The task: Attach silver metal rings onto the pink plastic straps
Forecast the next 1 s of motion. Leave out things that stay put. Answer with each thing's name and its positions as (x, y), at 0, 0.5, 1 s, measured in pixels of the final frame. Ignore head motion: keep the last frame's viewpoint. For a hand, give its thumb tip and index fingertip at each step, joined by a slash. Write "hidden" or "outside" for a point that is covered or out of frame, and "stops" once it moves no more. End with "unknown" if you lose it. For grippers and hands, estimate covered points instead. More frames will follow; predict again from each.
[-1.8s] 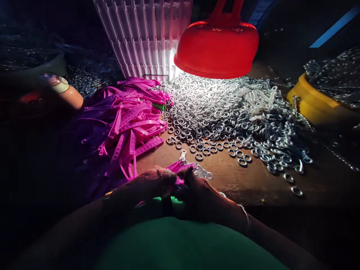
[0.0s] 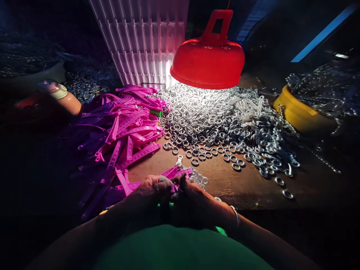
silver metal ring: (175, 185) (179, 195) (175, 193)
left hand: (173, 183)/(167, 193) (179, 194)/(169, 212) (178, 203)/(169, 215)
right hand: (174, 194)/(173, 192) (177, 211)/(177, 197) (176, 215)/(172, 208)

